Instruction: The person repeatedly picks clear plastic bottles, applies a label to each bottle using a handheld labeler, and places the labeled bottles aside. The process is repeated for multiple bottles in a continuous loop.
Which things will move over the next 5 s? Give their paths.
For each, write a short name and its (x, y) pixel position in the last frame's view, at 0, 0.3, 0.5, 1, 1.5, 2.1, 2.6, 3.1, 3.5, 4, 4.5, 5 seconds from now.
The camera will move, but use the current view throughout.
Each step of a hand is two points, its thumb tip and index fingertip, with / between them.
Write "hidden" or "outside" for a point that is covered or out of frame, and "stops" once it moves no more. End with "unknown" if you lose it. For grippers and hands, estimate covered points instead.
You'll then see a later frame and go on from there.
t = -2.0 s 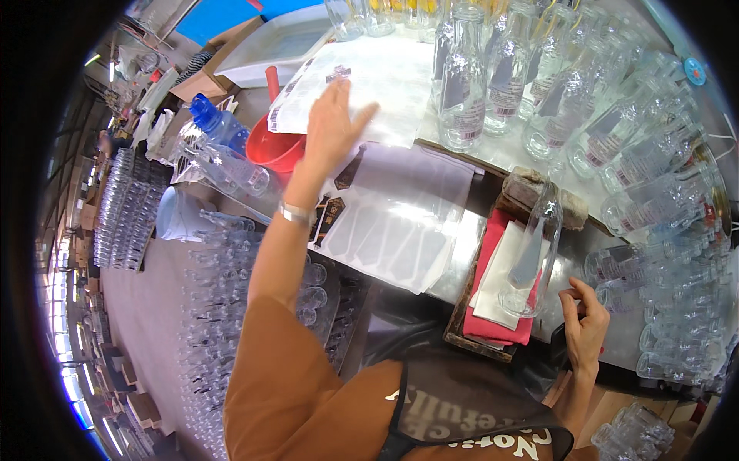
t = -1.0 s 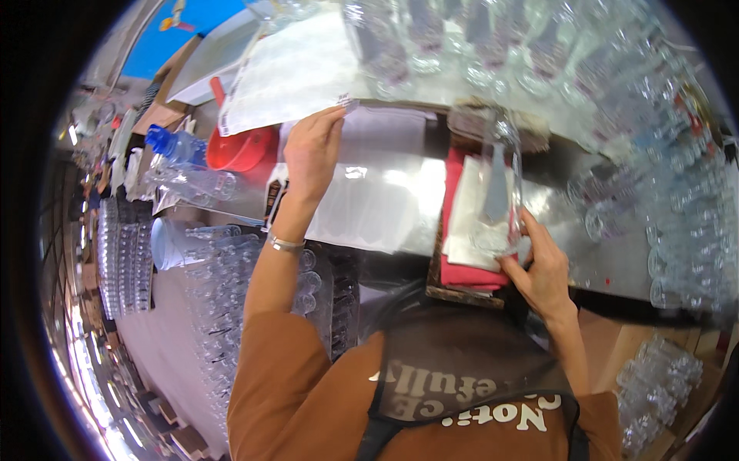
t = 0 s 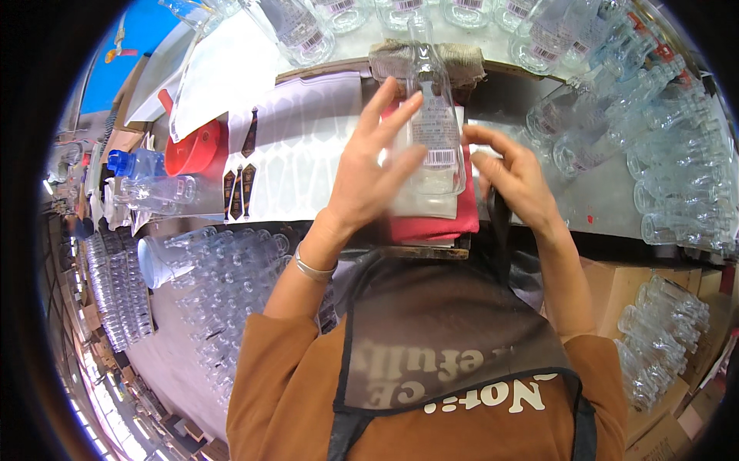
clear bottle: (433, 124) (433, 127) (431, 127) (430, 128) (434, 127) (436, 127) (440, 128) (431, 118) (425, 125) (433, 129) (442, 131) (637, 189)
transparent barcode label: (435, 136) (435, 135) (433, 135) (430, 136) (434, 138) (439, 138) (456, 138) (434, 134) (424, 139) (437, 142) (528, 161) (619, 193)
black squeegee card: (498, 210) (485, 201) (480, 199) (478, 192) (506, 160) (500, 81) (412, 103) (398, 187) (471, 154) (432, 97) (524, 127) (669, 218)
right hand: (472, 155)/(463, 133) (452, 138)/(450, 120) (446, 139)/(451, 118) (443, 140)/(449, 120) (513, 107)/(491, 107) (486, 73)/(483, 55) (427, 101)/(417, 87) (428, 201)/(421, 189) (477, 165)/(458, 143) (435, 106)/(427, 83) (516, 72)/(501, 58) (687, 166)/(686, 162)

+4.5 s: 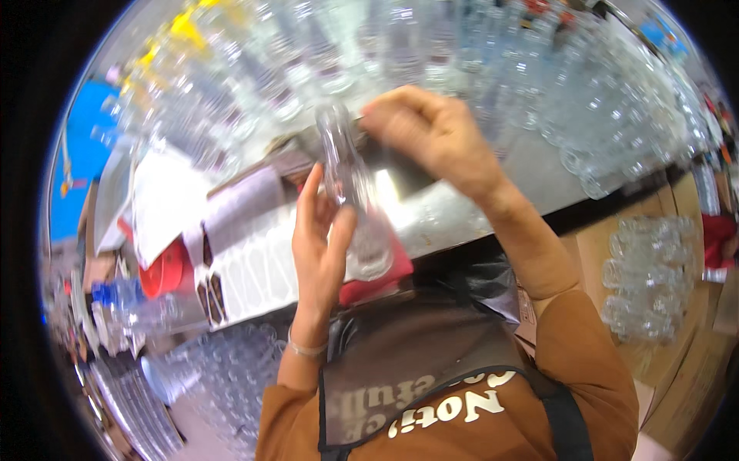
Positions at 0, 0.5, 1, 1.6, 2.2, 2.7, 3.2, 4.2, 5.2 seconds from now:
clear bottle: (352, 196) (553, 162) (525, 139) (525, 139) (525, 139) (525, 139) hidden hidden hidden
clear bottle: hidden hidden hidden (584, 19) (340, 189) (344, 181) (357, 191) (348, 191) (342, 198)
transparent barcode label: (442, 186) (539, 174) (518, 152) (518, 152) hidden hidden hidden hidden hidden
black tie-shaped label: (207, 247) (207, 247) (207, 247) (207, 247) (207, 247) (207, 247) (204, 239) (258, 232) (344, 210)
black squeegee card: (404, 171) (594, 174) (579, 92) (670, 61) (395, 180) (409, 257) (455, 236) (422, 277) (408, 257)
left hand: (356, 209)/(323, 170) (419, 259)/(395, 184) (401, 245)/(387, 184) (383, 248)/(369, 195) (337, 209)/(322, 180) (346, 228)/(322, 198) (233, 239)/(203, 246) (263, 246)/(267, 234) (348, 218)/(331, 176)
right hand: (376, 128)/(365, 117) (589, 115)/(591, 110) (550, 37)/(553, 29) unknown

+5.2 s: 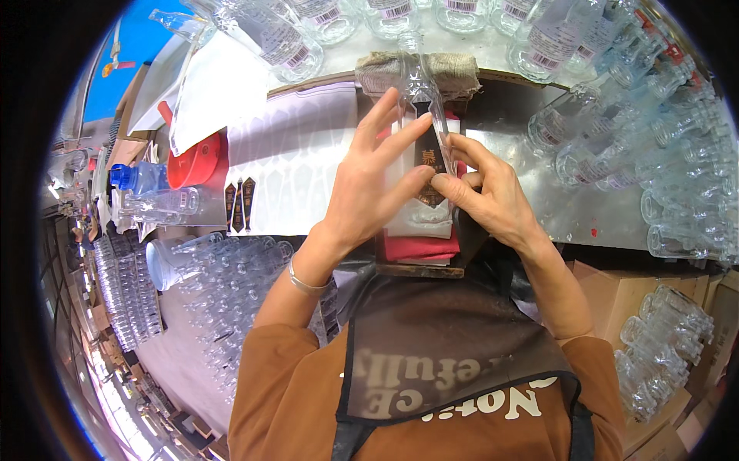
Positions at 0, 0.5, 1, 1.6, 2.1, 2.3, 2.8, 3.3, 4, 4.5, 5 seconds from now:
black squeegee card: (473, 234) (472, 231) (475, 235) (472, 235) (470, 234) (470, 234) (491, 142) (478, 109) (490, 128) (474, 159) (485, 137)
left hand: (428, 170)/(427, 117) (427, 152)/(422, 99) (422, 185)/(392, 123) (420, 183)/(396, 129) (418, 182)/(396, 129) (418, 182)/(396, 130) (419, 184)/(394, 131) (410, 179)/(398, 133) (431, 82)/(417, 111) (402, 81)/(430, 104) (383, 91)/(420, 103)
right hand: (438, 179)/(446, 143) (438, 178)/(446, 141) (446, 177)/(446, 144) (445, 178)/(445, 144) (443, 177)/(444, 146) (443, 178)/(444, 146) (498, 127)/(485, 109) (452, 133)/(427, 111) (494, 83)/(471, 92) (425, 87)/(432, 118) (478, 81)/(456, 96)

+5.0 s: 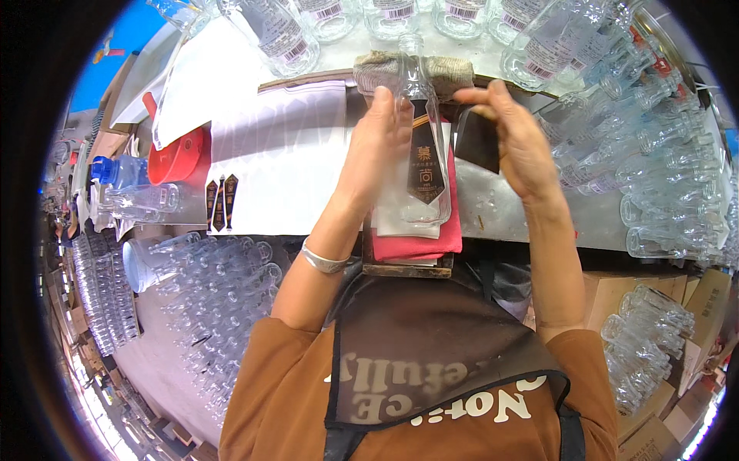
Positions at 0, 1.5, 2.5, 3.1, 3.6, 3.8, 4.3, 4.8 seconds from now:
black tie-shaped label: (424, 156) (425, 123) (428, 152) (429, 156) (415, 147) (414, 152) (425, 153) (426, 151)
black squeegee card: (477, 141) (413, 192) (489, 129) (423, 119) (483, 90) (463, 258) (438, 107) (478, 160)
left hand: (379, 90)/(411, 104) (342, 90)/(387, 98) (411, 100)/(409, 98) (405, 234)/(369, 136) (415, 225)/(372, 125) (412, 227)/(369, 131) (423, 226)/(372, 132) (426, 219)/(384, 131)
right hand: (474, 85)/(450, 99) (424, 167)/(409, 155) (497, 124)/(492, 98) (437, 133)/(423, 113) (460, 113)/(455, 90) (461, 238)/(448, 218) (442, 111)/(428, 87) (483, 154)/(474, 130)

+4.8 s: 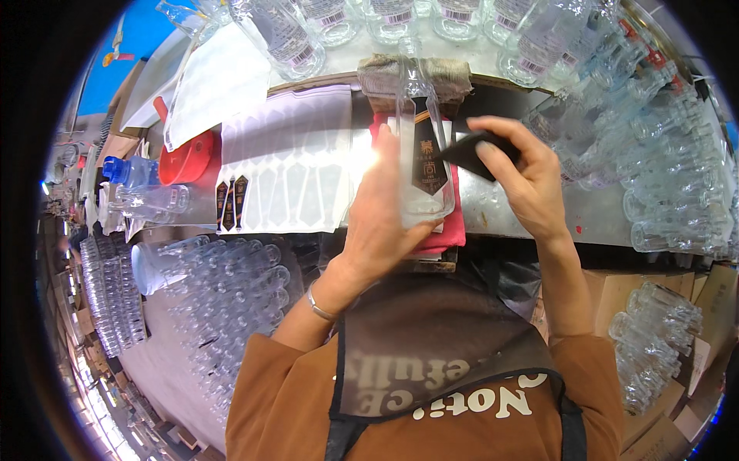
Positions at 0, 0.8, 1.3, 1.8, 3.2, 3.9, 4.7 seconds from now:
clear bottle: (424, 143) (423, 147) (422, 135) (406, 123) stops
black squeegee card: (476, 153) (445, 129) (490, 246) (508, 242) (314, 180) (323, 182) (345, 194)
white backing paper sheet: (219, 81) (219, 81) (219, 81) (219, 81) (197, 82) (213, 69) (206, 71)
left hand: (430, 216)/(386, 129) (431, 212)/(374, 134) (435, 210)/(385, 132) (294, 122)/(258, 94) (184, 77)/(195, 68) (182, 57)/(185, 62) (159, 74)/(164, 78)
right hand: (480, 148)/(471, 125) (448, 140)/(432, 120) (467, 168)/(446, 180) (487, 188)/(490, 168) (268, 160)/(268, 127) (279, 160)/(267, 128) (301, 170)/(289, 132)

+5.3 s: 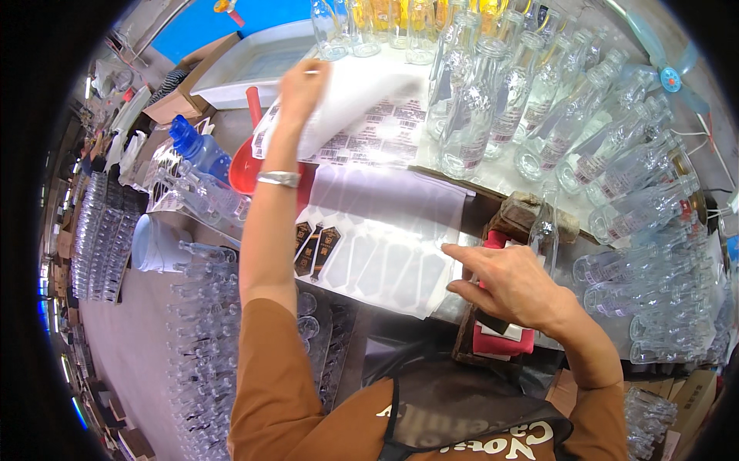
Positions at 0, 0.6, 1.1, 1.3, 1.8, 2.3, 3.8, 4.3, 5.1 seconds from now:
black squeegee card: (491, 319) (393, 153) (392, 133) (397, 207) (501, 301) (518, 310) (518, 332) (700, 367) hidden
white backing paper sheet: (344, 98) (341, 115) (340, 90) (358, 79) (361, 55) (357, 32) (471, 274) (723, 305) hidden
left hand: (329, 69)/(323, 73) (366, 79)/(362, 79) (318, 106)/(316, 102) (326, 74)/(323, 70) (338, 29)/(338, 27) outside (393, 231)/(393, 188) (555, 285)/(556, 201) (425, 237)/(419, 204)
right hand: (457, 288)/(451, 250) (372, 105)/(381, 72) (384, 78)/(394, 58) (372, 144)/(362, 102) (479, 258)/(475, 231) (501, 268)/(502, 246) (507, 281)/(492, 280) unknown

